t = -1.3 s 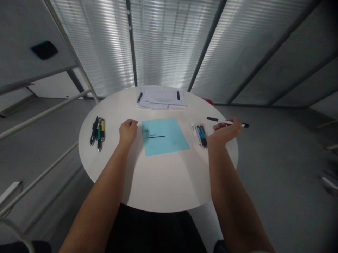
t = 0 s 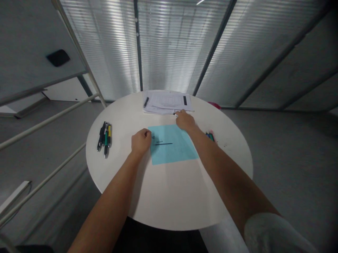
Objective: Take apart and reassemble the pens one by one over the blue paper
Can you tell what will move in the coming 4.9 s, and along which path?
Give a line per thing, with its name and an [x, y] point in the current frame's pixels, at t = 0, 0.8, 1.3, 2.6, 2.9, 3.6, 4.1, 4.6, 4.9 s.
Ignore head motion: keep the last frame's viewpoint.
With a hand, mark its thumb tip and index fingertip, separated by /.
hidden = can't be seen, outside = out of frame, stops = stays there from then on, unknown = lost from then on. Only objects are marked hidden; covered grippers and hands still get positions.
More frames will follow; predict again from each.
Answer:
white pen barrel with black grip: [180, 115] [179, 115] [180, 117] [180, 141] [186, 137] [180, 130] [174, 132] [172, 136] [180, 129]
small white plastic tube: hidden hidden hidden [171, 138] [168, 137] [164, 131] [159, 129] hidden hidden
right hand: [179, 118]/[176, 115] [179, 117]/[177, 115] [177, 118]/[177, 118] [173, 131]/[174, 136] [190, 122]/[182, 130] [188, 124]/[189, 126] [177, 133]/[178, 132] [170, 139]/[169, 136] [177, 132]/[179, 129]

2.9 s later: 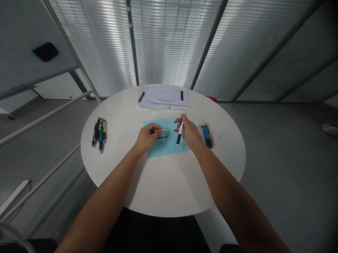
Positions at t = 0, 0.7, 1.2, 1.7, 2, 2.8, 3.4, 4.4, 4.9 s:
white pen barrel with black grip: [181, 129] [175, 123] [168, 125] [166, 129] [175, 122] [173, 133] [173, 135] [171, 130] [170, 129]
thin black ink refill: [161, 138] [161, 138] [161, 138] [161, 138] [161, 138] [161, 138] [159, 138] [160, 125] [152, 121]
small white plastic tube: [163, 130] [159, 125] [153, 122] hidden hidden hidden hidden hidden hidden
left hand: [162, 130]/[161, 130] [156, 125]/[156, 124] [154, 123]/[154, 121] [156, 124]/[155, 120] [151, 125]/[151, 120] [143, 125]/[147, 123] [144, 125]/[148, 124] [162, 129]/[163, 131] [156, 121]/[156, 123]
right hand: [184, 114]/[177, 123] [182, 116]/[184, 119] [171, 126]/[173, 125] [165, 132]/[164, 129] [171, 125]/[174, 122] [169, 135]/[165, 132] [167, 138]/[167, 137] [166, 131]/[165, 132] [168, 130]/[163, 122]

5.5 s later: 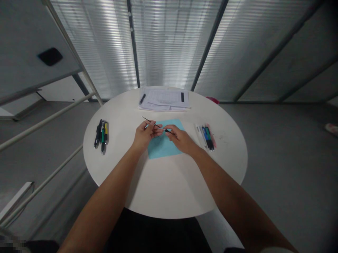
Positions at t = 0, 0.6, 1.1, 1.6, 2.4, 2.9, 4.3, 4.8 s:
white pen barrel with black grip: [172, 133] [172, 133] [177, 127] [179, 126] [177, 126] [176, 130] [175, 134] [174, 134]
thin black ink refill: [151, 122] [156, 124] [170, 121] [171, 120] [171, 121] [168, 126] [165, 129] [164, 130]
small pen spring: hidden hidden hidden hidden [158, 136] [159, 135] [162, 129] [161, 129]
left hand: [156, 122]/[155, 124] [160, 124]/[160, 126] [158, 128]/[161, 126] [158, 135]/[162, 133] [160, 138]/[162, 137] [160, 134]/[163, 134] [162, 128]/[160, 127] [161, 128]/[160, 128]
right hand: [167, 134]/[163, 129] [166, 135]/[163, 130] [173, 128]/[170, 122] [175, 126]/[173, 120] [174, 127]/[171, 122] [169, 130]/[166, 126] [168, 133]/[161, 128] [167, 134]/[161, 131]

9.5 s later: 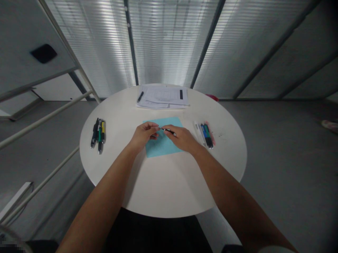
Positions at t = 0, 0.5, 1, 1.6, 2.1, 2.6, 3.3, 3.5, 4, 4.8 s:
silver pen tip cone: hidden hidden hidden hidden [148, 131] [153, 126] [159, 127] [161, 129] stops
left hand: [160, 128]/[158, 127] [162, 129]/[159, 129] [163, 131]/[161, 129] [155, 129]/[153, 118] [151, 133]/[150, 130] [155, 126]/[155, 126] [161, 129]/[161, 128] [161, 130]/[162, 130] stops
right hand: [166, 132]/[160, 128] [165, 134]/[165, 130] [164, 133]/[163, 131] [165, 132]/[163, 130] [165, 132]/[164, 130] [165, 133]/[164, 130] [165, 133]/[164, 130] [165, 133]/[164, 130] [165, 133]/[163, 132] [167, 134]/[167, 135]

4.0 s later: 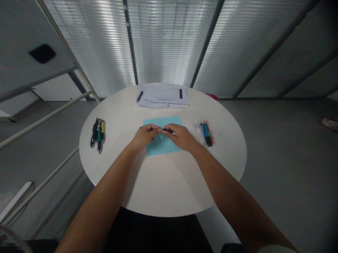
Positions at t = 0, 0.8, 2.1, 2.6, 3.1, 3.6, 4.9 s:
white pen barrel with black grip: [173, 133] [173, 132] [168, 127] [168, 128] [168, 127] [168, 128] [164, 126]
silver pen tip cone: [161, 129] [162, 130] [156, 124] [156, 124] [156, 124] [156, 124] [150, 119]
left hand: [162, 130]/[161, 131] [161, 128]/[161, 131] [157, 124]/[157, 123] [157, 124]/[157, 124] [158, 125]/[157, 123] [157, 124]/[158, 123] [152, 119]/[152, 119]
right hand: [164, 132]/[163, 132] [166, 133]/[167, 134] [167, 129]/[164, 128] [167, 129]/[165, 127] [168, 128]/[165, 128] [167, 128]/[167, 132] [167, 130]/[166, 126]

